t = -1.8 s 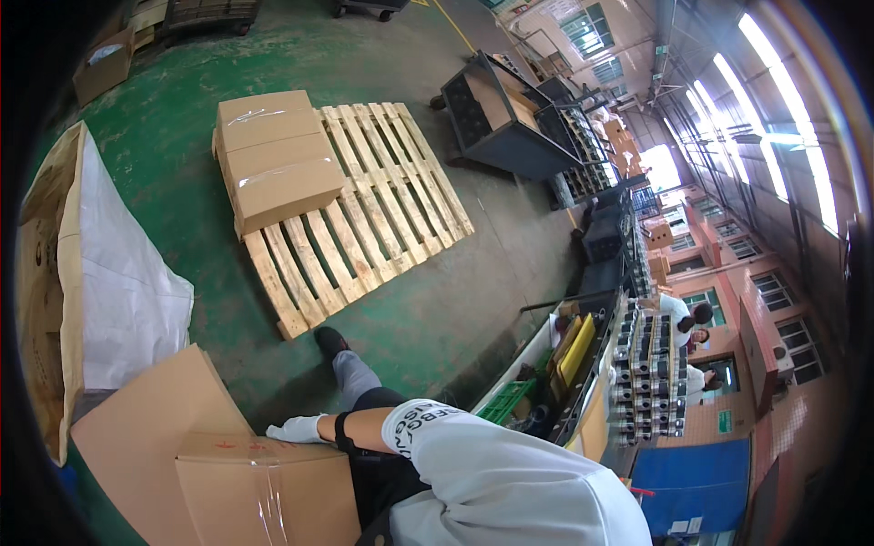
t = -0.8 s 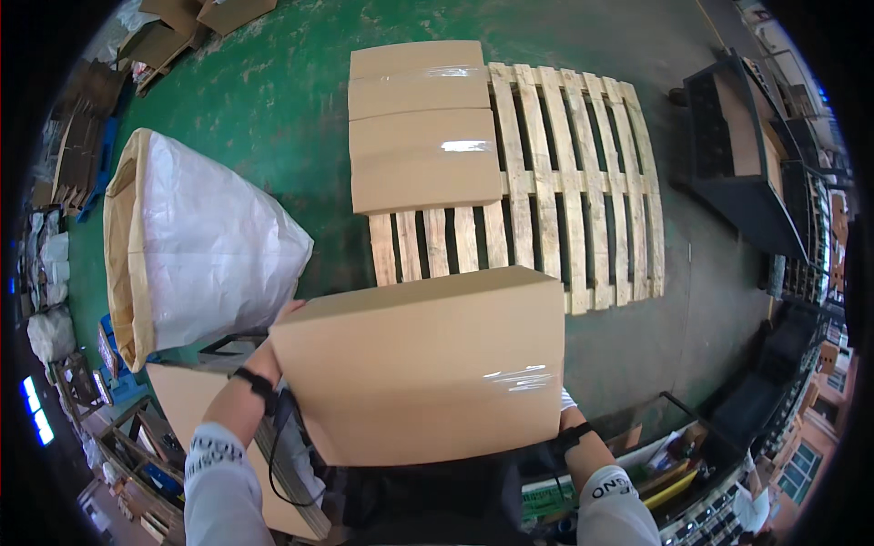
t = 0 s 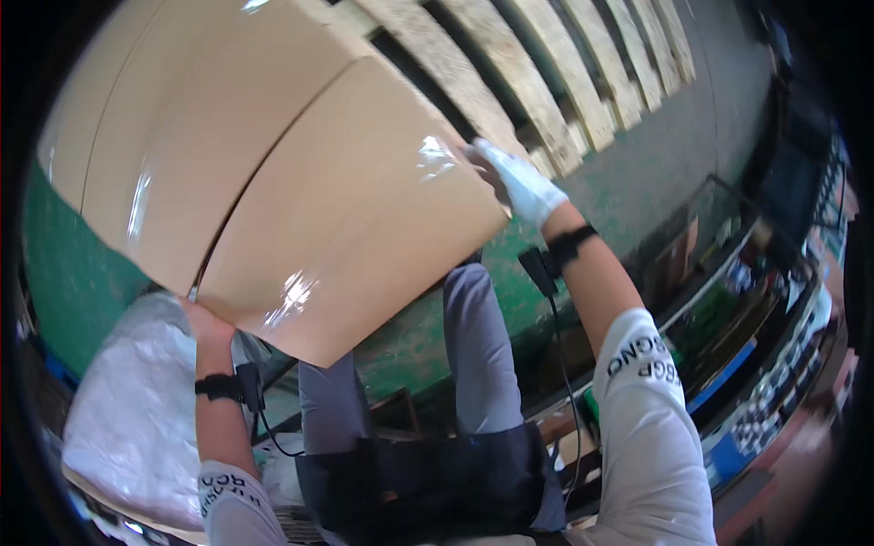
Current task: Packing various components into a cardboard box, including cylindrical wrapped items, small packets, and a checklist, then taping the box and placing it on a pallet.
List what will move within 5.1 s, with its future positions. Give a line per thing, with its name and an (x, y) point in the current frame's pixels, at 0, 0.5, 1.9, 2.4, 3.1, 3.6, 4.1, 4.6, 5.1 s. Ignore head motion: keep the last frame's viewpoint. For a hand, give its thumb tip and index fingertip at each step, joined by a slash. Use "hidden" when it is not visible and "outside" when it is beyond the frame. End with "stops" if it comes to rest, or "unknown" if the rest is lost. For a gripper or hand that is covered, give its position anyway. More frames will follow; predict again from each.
taped cardboard box: (348, 218) (356, 218) (380, 214) (399, 225) (400, 255) stops
taped cardboard box: (205, 136) (205, 136) (205, 136) (205, 136) (193, 123) (204, 127) (235, 133) (244, 134) (244, 134)
taped cardboard box: (96, 96) (96, 96) (96, 96) (96, 96) (96, 96) (96, 96) (96, 96) hidden (117, 62)
left hand: (185, 282)/(217, 260) (170, 281)/(199, 265) (212, 264)/(230, 263) (219, 277)/(240, 277) (95, 185)/(131, 176) (96, 184)/(127, 179) (124, 188)/(148, 177) unknown
right hand: (483, 145)/(464, 156) (452, 133)/(442, 134) (494, 202)/(472, 203) (506, 211)/(483, 203) outside outside outside unknown

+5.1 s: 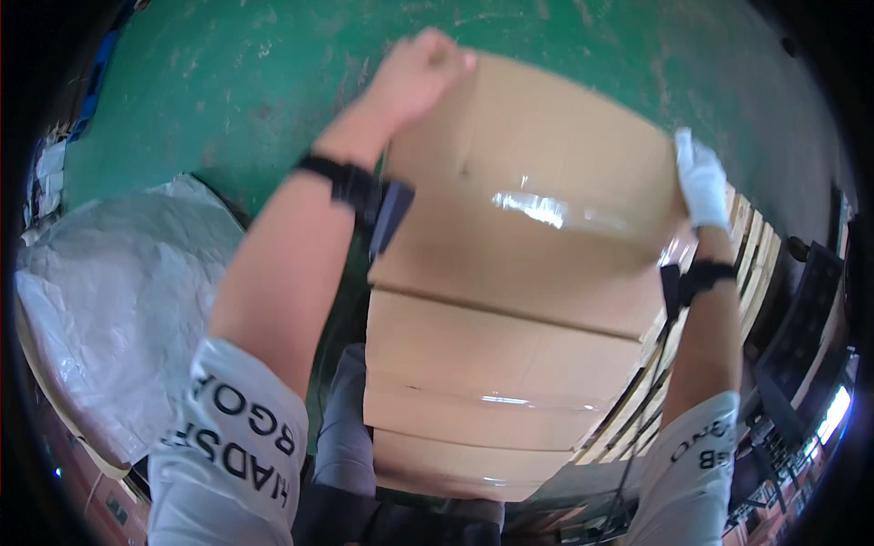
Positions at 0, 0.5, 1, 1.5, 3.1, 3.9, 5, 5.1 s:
taped cardboard box: (464, 467) (464, 467) (464, 467) (464, 467) (480, 449) (440, 457) (422, 436) (424, 439)
taped cardboard box: (533, 198) (525, 212) (521, 213) (543, 187) stops
left hand: (463, 58)/(439, 52) (446, 95)/(417, 73) (422, 78)/(401, 71) (389, 291)/(411, 274) (359, 409)/(338, 402) (363, 413)/(374, 412) (324, 357)/(339, 362) (310, 356)/(328, 358)
right hand: (663, 140)/(673, 137) (666, 188)/(695, 192) (665, 171)/(689, 182) (501, 496)/(494, 483) (548, 460)/(541, 450) (555, 453)/(541, 459) (502, 446)/(496, 437) (498, 443)/(488, 438)

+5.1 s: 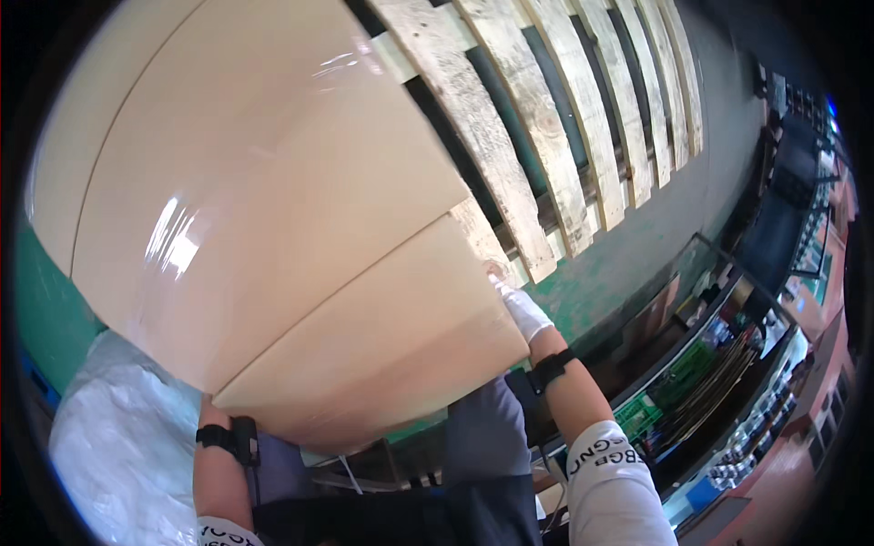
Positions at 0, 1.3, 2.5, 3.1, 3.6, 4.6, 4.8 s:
taped cardboard box: (382, 341) (375, 326) (327, 423) stops
left hand: (197, 352)/(221, 339) (222, 369)/(201, 352) (462, 526)/(468, 522) (415, 545)/(418, 538) outside outside (435, 540)/(441, 534)
right hand: (487, 278)/(478, 280) (540, 298)/(552, 294) (575, 439)/(583, 403) (472, 518)/(478, 490) (111, 286)/(89, 212) (206, 472)/(197, 446) outside/(243, 526)

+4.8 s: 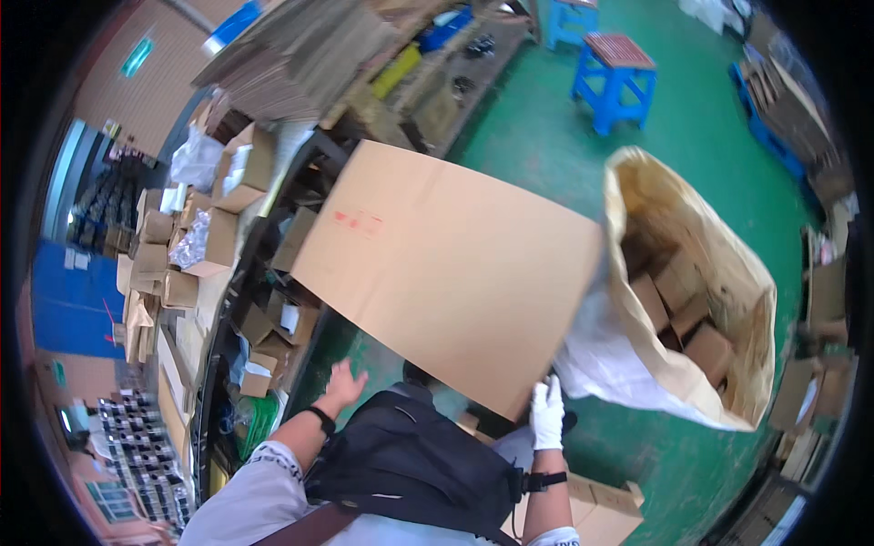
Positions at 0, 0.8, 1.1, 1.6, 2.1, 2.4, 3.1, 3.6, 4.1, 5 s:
foldable cardboard carton with red markings: (448, 273) (408, 280) (379, 202) (299, 228) (298, 163) (302, 208) (335, 213) (332, 216) (351, 223) (338, 220)
left hand: (359, 375)/(345, 358) (281, 270)/(289, 287) (240, 223)/(257, 224) (246, 124)/(269, 123) (199, 179)/(224, 143) (224, 220)/(262, 174) (359, 313)/(398, 301) (272, 224)/(289, 187) (284, 176)/(299, 165) (312, 190)/(321, 170)
right hand: (537, 386)/(551, 377) (615, 379)/(608, 389) (694, 440)/(681, 396) (437, 289)/(509, 273) (613, 252)/(619, 214) (371, 252)/(440, 234) (363, 183)/(391, 143) (427, 258)/(424, 233) (468, 213)/(522, 174) (251, 8)/outside

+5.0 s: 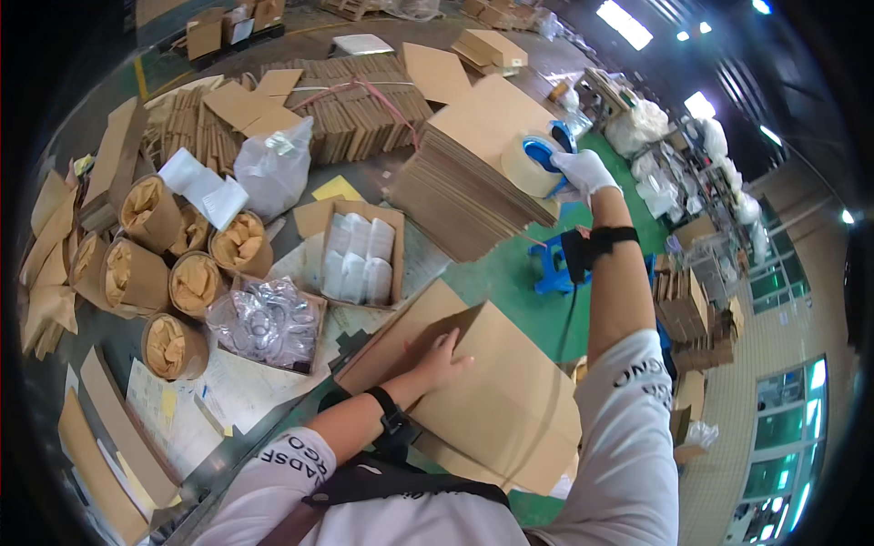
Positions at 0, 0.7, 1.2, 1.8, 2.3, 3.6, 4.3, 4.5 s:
foldable cardboard carton with red markings: (492, 396) (489, 402) (493, 389) (493, 389) (475, 409) (468, 404) (486, 332) (494, 396)
blue tape dispenser: (539, 157) (547, 418) (548, 419) (538, 417) (491, 375) (566, 450) hidden hidden
left hand: (471, 360)/(454, 327) (470, 359)/(460, 332) (536, 387)/(531, 399) (515, 390)/(510, 397) (423, 344)/(418, 349) (443, 310)/(426, 307) (454, 327)/(472, 329) (418, 344)/(420, 338)
right hand: (547, 159)/(556, 161) (549, 433)/(562, 404) (551, 438)/(562, 409) (547, 440)/(553, 399) (496, 402)/(492, 364) (566, 447)/(573, 450) (454, 330)/(457, 313) (532, 431)/(537, 425)

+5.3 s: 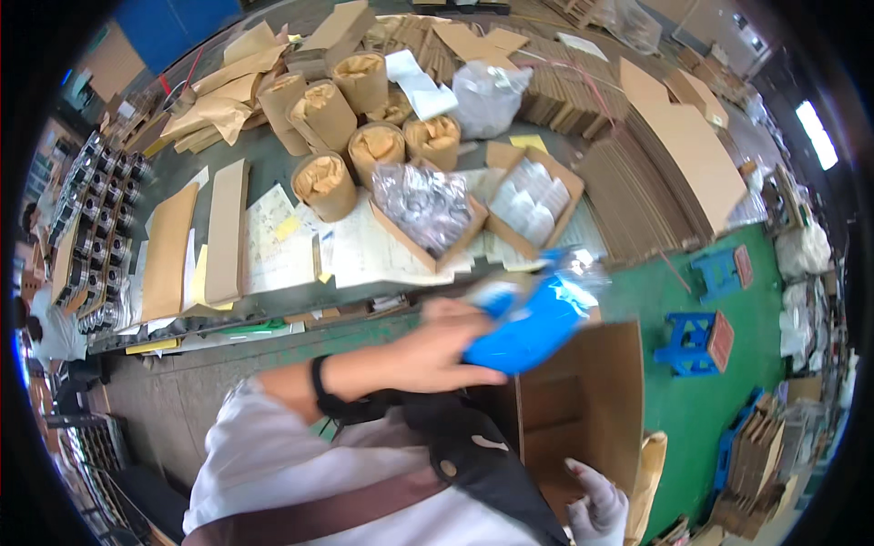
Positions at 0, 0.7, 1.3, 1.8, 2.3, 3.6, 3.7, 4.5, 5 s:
blue tape dispenser: (533, 317) (336, 255) hidden hidden hidden (318, 247) stops
flat cardboard liner sheet: (694, 161) (687, 125) (697, 128) (740, 178) (665, 496) (546, 394) (550, 394) hidden hidden
left hand: (492, 394)/(499, 352) (369, 238)/(374, 211) (651, 93)/(633, 99) (672, 120)/(669, 118) (505, 369)/(535, 376) (459, 335)/(481, 314) (425, 237)/(425, 213) (337, 128)/(315, 120) (313, 138)/(308, 114)
right hand: (579, 501)/(588, 466) (698, 233)/(715, 213) (714, 205)/(704, 222) (741, 241)/(744, 246) outside (526, 419)/(547, 399) (557, 412)/(562, 399) (438, 210)/(434, 185) (482, 52)/(486, 55)

